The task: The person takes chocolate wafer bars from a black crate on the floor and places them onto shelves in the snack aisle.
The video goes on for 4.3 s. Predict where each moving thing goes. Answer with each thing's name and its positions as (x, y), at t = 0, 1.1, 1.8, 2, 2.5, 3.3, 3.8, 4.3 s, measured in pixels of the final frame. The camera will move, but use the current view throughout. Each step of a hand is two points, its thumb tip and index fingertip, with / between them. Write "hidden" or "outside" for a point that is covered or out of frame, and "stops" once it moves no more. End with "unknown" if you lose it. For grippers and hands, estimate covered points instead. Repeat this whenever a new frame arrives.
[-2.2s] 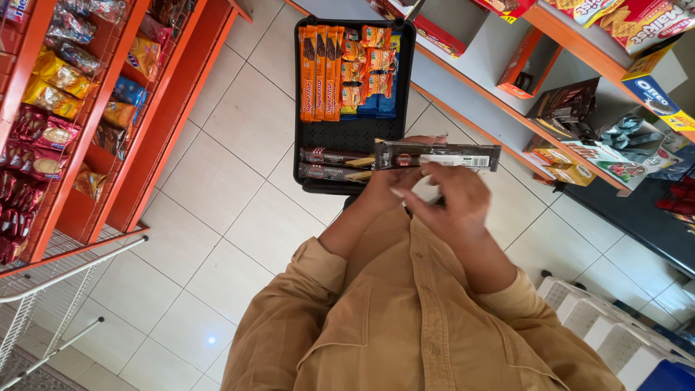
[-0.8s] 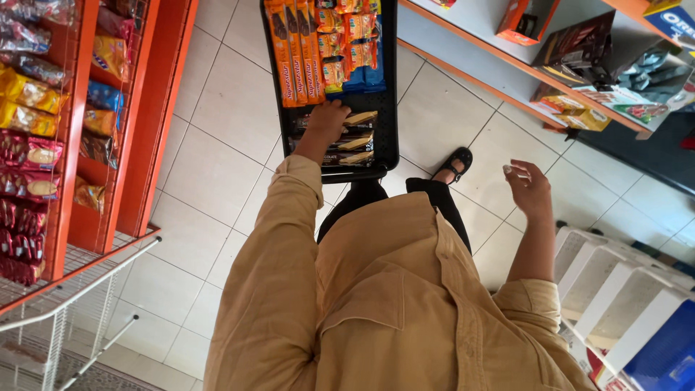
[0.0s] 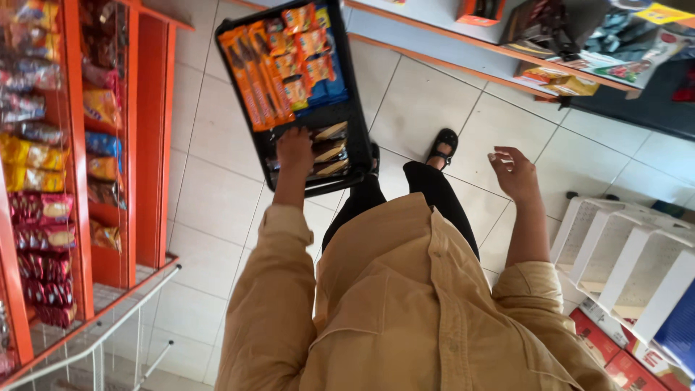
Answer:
dark chocolate wafer bar: hidden (537, 49) (602, 57) (583, 86) (479, 120) (359, 201) (319, 135) (352, 143)
left hand: (310, 155)/(306, 134) (498, 140)/(494, 121) (490, 122)/(485, 100) (517, 103)/(503, 73) (421, 133)/(416, 120) (368, 209)/(377, 186) (307, 149)/(293, 125) (274, 167)/(267, 149)
right hand: (492, 155)/(497, 147) (552, 56)/(562, 52) (642, 71)/(637, 81) (680, 85)/(664, 95) (601, 104)/(577, 119) (399, 156)/(394, 165) (376, 164)/(365, 155) (402, 144)/(395, 135)

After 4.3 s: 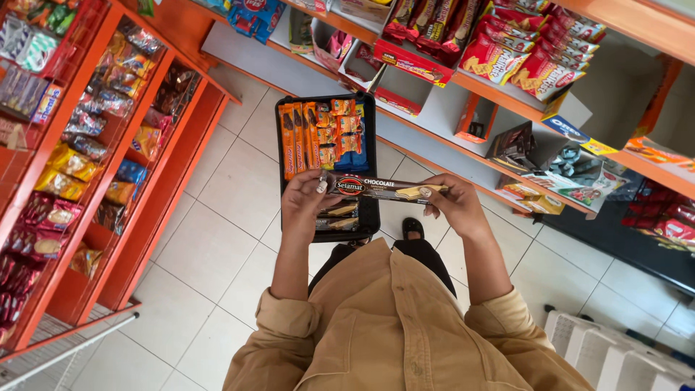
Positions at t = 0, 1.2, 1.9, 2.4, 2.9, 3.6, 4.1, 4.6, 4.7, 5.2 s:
dark chocolate wafer bar: (382, 189) (342, 186) (340, 193) (337, 195) (322, 195) stops
left hand: (323, 188)/(319, 175) (304, 195)/(291, 187) (316, 202)/(302, 188) (319, 211)/(307, 189) (370, 214)/(363, 198) (508, 197)/(502, 183) (533, 195)/(531, 181) (524, 191)/(525, 175) (522, 189)/(523, 176) (526, 179)/(538, 177)
right hand: (426, 192)/(421, 185) (381, 175)/(383, 172) (365, 190)/(368, 188) (373, 190)/(371, 186) (449, 219)/(448, 215) (569, 241)/(561, 234) (564, 279)/(554, 280) (557, 311)/(550, 312) stops

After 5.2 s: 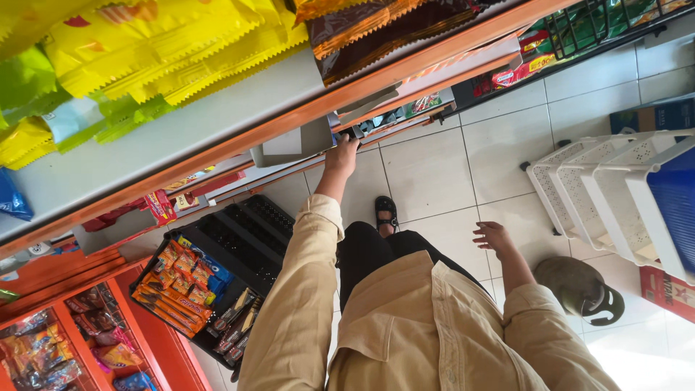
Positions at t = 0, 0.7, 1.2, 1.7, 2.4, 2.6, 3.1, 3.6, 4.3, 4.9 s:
dark chocolate wafer bar: (350, 134) (322, 155) (342, 201) (306, 243) (270, 295) (267, 299) (269, 315) (228, 329) (267, 328) (239, 331)
left hand: (350, 154)/(357, 143) (319, 165)/(320, 159) (294, 227)/(291, 225) (264, 271)/(255, 262) (229, 314)/(223, 304) (229, 315)/(225, 304) (259, 332)/(251, 300) (210, 337)/(208, 320) (248, 333)/(255, 322) (210, 345)/(213, 331)
right hand: (479, 223)/(477, 222) (465, 214)/(467, 212) (391, 188)/(381, 174) (349, 231)/(347, 223) (306, 292)/(305, 287) (300, 302)/(298, 292) (246, 342)/(231, 329) (242, 342)/(223, 327) (233, 369)/(218, 344) (265, 333)/(244, 319)

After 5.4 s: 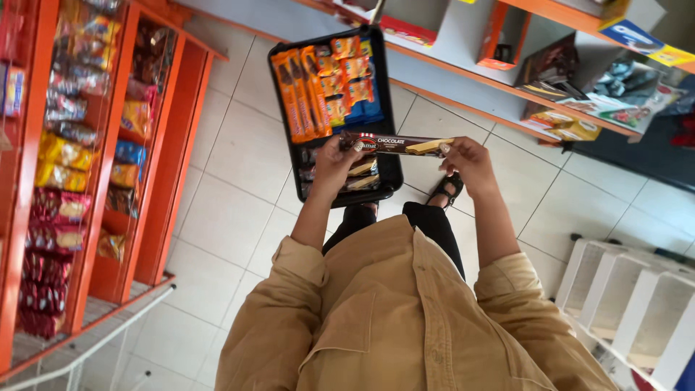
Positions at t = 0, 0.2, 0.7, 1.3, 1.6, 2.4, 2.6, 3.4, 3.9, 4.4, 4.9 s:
dark chocolate wafer bar: (397, 144) (367, 155) (354, 156) (349, 158) (345, 157) (331, 158) stops
dark chocolate wafer bar: hidden hidden hidden hidden hidden hidden hidden (582, 82) (609, 104) (483, 165) (371, 145)
left hand: (359, 145)/(356, 136) (335, 155)/(321, 141) (322, 160)/(306, 153) (320, 166)/(303, 161) (343, 155)/(340, 145) (447, 156)/(436, 142) (438, 160)/(424, 149) (416, 176)/(404, 166) (420, 154)/(418, 140) (476, 164)/(478, 133) (366, 144)/(356, 138)
right hand: (444, 151)/(447, 149) (409, 152)/(410, 153) (384, 148)/(387, 145) (376, 156)/(382, 152) (396, 149)/(392, 143) (579, 128)/(584, 119) (584, 124)/(597, 102) (601, 96)/(596, 86) (670, 109)/(658, 103) (502, 131)/(495, 127) (420, 151)/(415, 129)

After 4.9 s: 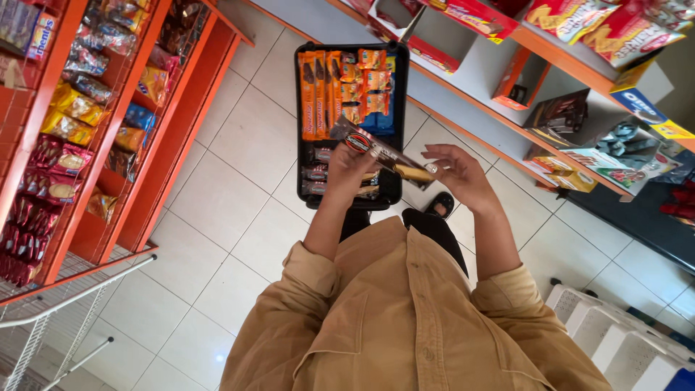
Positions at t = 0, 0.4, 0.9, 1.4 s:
dark chocolate wafer bar: (382, 153) (367, 142) (366, 140) (389, 161)
left hand: (377, 151)/(369, 143) (347, 140)/(344, 129) (315, 136)/(314, 130) (358, 150)/(366, 151)
right hand: (427, 167)/(427, 146) (416, 160)/(416, 146) (421, 144)/(423, 131) (348, 170)/(357, 129)

